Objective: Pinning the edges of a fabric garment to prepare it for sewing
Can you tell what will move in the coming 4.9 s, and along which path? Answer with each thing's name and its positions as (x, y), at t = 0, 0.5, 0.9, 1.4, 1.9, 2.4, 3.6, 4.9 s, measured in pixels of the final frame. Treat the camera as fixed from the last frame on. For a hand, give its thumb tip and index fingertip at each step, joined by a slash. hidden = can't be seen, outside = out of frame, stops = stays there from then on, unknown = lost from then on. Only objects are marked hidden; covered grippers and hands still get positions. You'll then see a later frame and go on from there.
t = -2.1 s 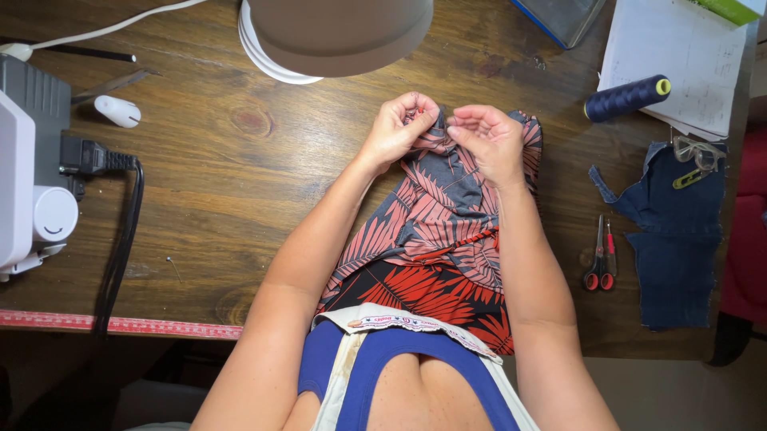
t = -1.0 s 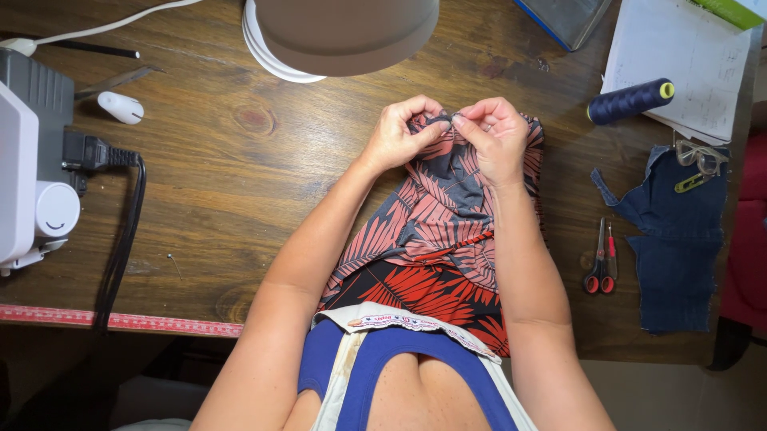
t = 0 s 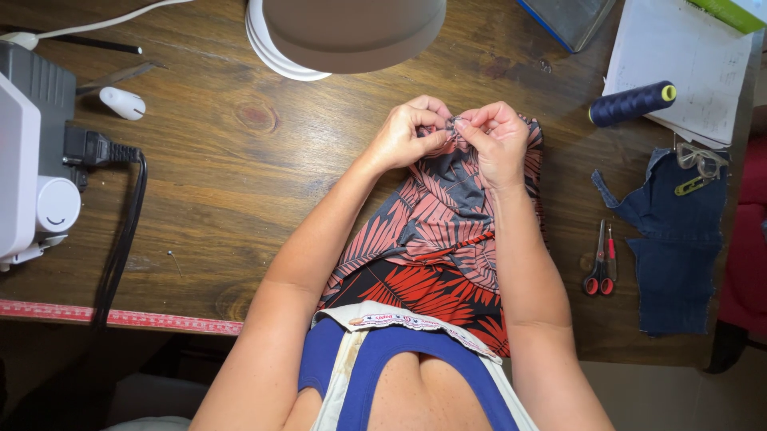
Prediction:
left hand: (448, 136)/(446, 136) (451, 137)/(452, 139) (442, 147)/(439, 132) (456, 143)/(449, 131) (450, 136)/(450, 135) (460, 155)/(445, 148) (463, 157)/(449, 146) (457, 134)/(460, 103)
right hand: (458, 118)/(476, 121) (453, 132)/(473, 125) (466, 128)/(486, 122) (467, 130)/(492, 121) (468, 131)/(491, 123) (472, 135)/(490, 122) (477, 140)/(491, 132) (482, 139)/(487, 135)

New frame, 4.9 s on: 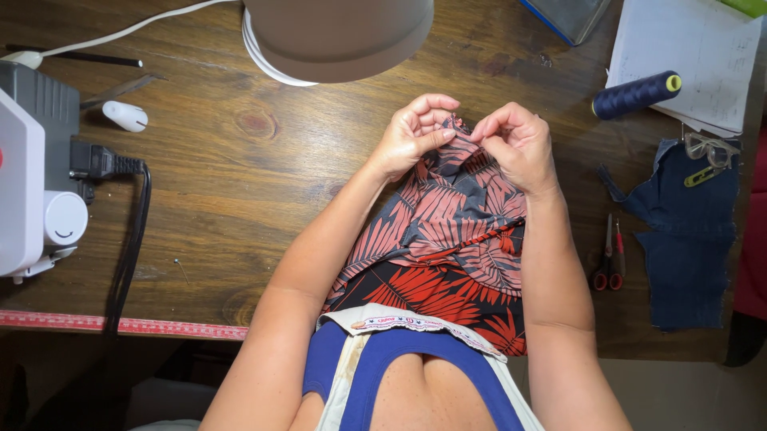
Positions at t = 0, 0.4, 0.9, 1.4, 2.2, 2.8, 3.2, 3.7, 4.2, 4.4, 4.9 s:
left hand: (453, 133)/(455, 101) (453, 133)/(454, 100) (453, 135)/(449, 99) (445, 120)/(446, 99) (444, 137)/(443, 127) (444, 134)/(440, 115) (444, 135)/(442, 111) (452, 147)/(450, 111) (454, 145)/(452, 135) (452, 142)/(452, 136) (445, 123)/(447, 123)
right hand: (478, 137)/(483, 133) (465, 126)/(469, 117) (464, 128)/(461, 122) (458, 144)/(462, 135) (465, 142)/(468, 141) (459, 129)/(461, 129) (459, 135)/(463, 115) (458, 145)/(470, 123) (458, 145)/(472, 128) (459, 145)/(473, 124) (455, 147)/(471, 122)

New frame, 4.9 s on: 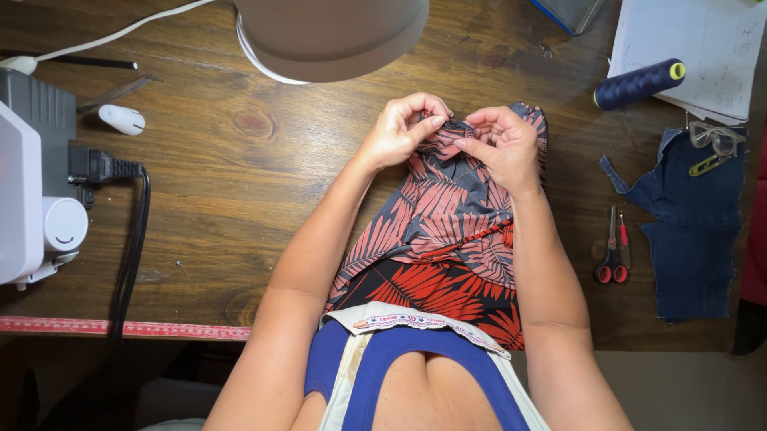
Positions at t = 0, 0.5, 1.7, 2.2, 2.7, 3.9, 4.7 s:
left hand: (444, 118)/(446, 118) (442, 115)/(447, 111) (446, 118)/(449, 112) (446, 133)/(453, 119) (454, 133)/(450, 133) (448, 145)/(440, 133) (444, 118)/(434, 105)
right hand: (455, 142)/(471, 116) (460, 132)/(467, 120) (457, 132)/(464, 110) (469, 122)/(473, 106) (460, 134)/(460, 123) (454, 144)/(458, 127) (440, 76)/(439, 54)

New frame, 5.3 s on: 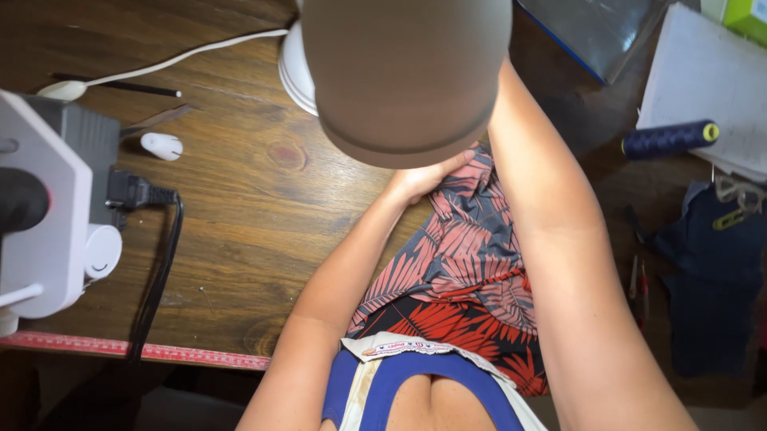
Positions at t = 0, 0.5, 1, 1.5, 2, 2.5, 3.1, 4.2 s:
red and black leaf-print garment: (458, 273) (459, 271) (470, 268) stops
left hand: (484, 149)/(466, 134) (474, 159)/(468, 139) (478, 162)/(478, 151) (476, 160)/(478, 147) (484, 167)/(488, 156) (480, 164)/(477, 135) (481, 164)/(480, 137) (460, 143)/(462, 122)
right hand: (463, 52)/(464, 52) (506, 109)/(504, 110) (505, 165)/(507, 166) (502, 171)/(504, 173) (498, 171)/(502, 172) (499, 168)/(503, 168) (505, 170)/(507, 173) (501, 176)/(516, 159)

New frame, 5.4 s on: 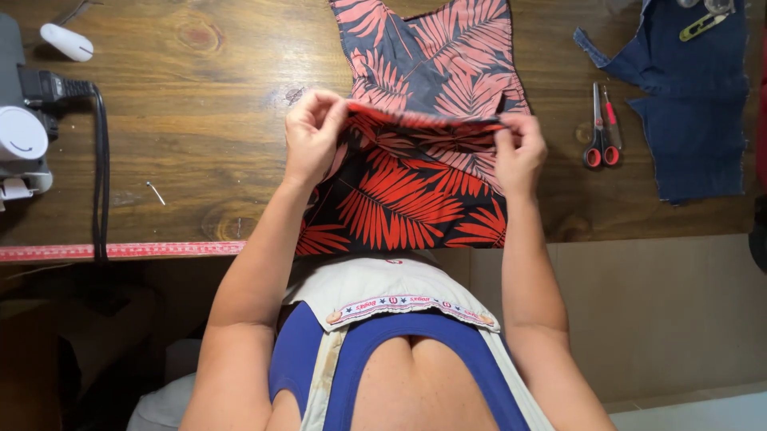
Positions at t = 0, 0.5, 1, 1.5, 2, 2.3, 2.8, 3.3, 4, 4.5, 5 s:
red and black leaf-print garment: (417, 144) (409, 143) (412, 148) (417, 130) (412, 129) (414, 132) (417, 141) (409, 142) (408, 137) (411, 120) (413, 88)
left hand: (346, 104)/(349, 103) (325, 87)/(327, 93) (357, 123)/(340, 100) (386, 118)/(370, 57) (367, 99)/(369, 92) (366, 124)/(354, 110) (342, 137)/(333, 134) (313, 124)/(299, 114) (301, 113)/(280, 82) (382, 30)/outside (392, 48)/(386, 15)
right hand: (500, 128)/(501, 120) (512, 119)/(513, 113) (495, 132)/(499, 122) (460, 151)/(475, 124) (508, 103)/(509, 106) (472, 146)/(480, 129) (530, 156)/(518, 158) (518, 140)/(527, 131) (509, 116)/(521, 105) (504, 28)/(513, 32) (487, 69)/(498, 55)

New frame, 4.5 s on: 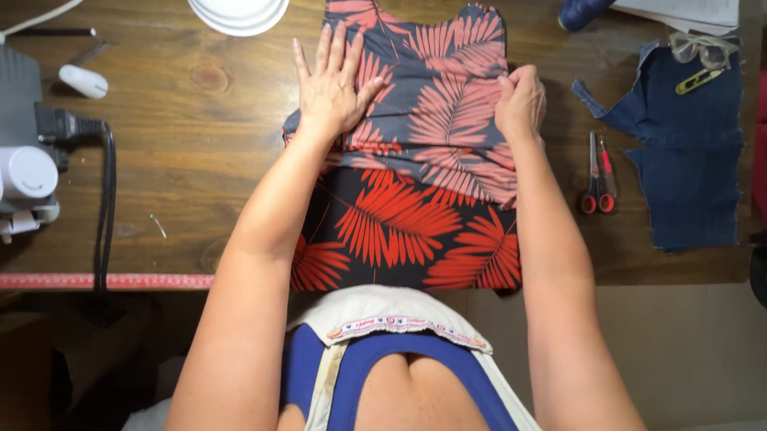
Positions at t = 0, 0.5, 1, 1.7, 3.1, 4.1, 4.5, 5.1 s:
red and black leaf-print garment: (410, 162) (413, 136) (415, 150) (405, 158) (412, 170) (412, 162) (414, 162) (408, 167)
left hand: (385, 81)/(359, 31) (393, 98)/(389, 68) (364, 144)/(358, 136) (374, 266)/(381, 219) (285, 251)/(312, 242) (391, 155)/(398, 137) (401, 136)/(398, 134) (379, 151)/(372, 147)
right hand: (504, 78)/(512, 83) (485, 121)/(496, 108) (511, 160)/(511, 161) (479, 230)/(500, 202) (524, 258)/(515, 252) (505, 155)/(500, 152) (525, 176)/(522, 177) (496, 177)/(509, 169)

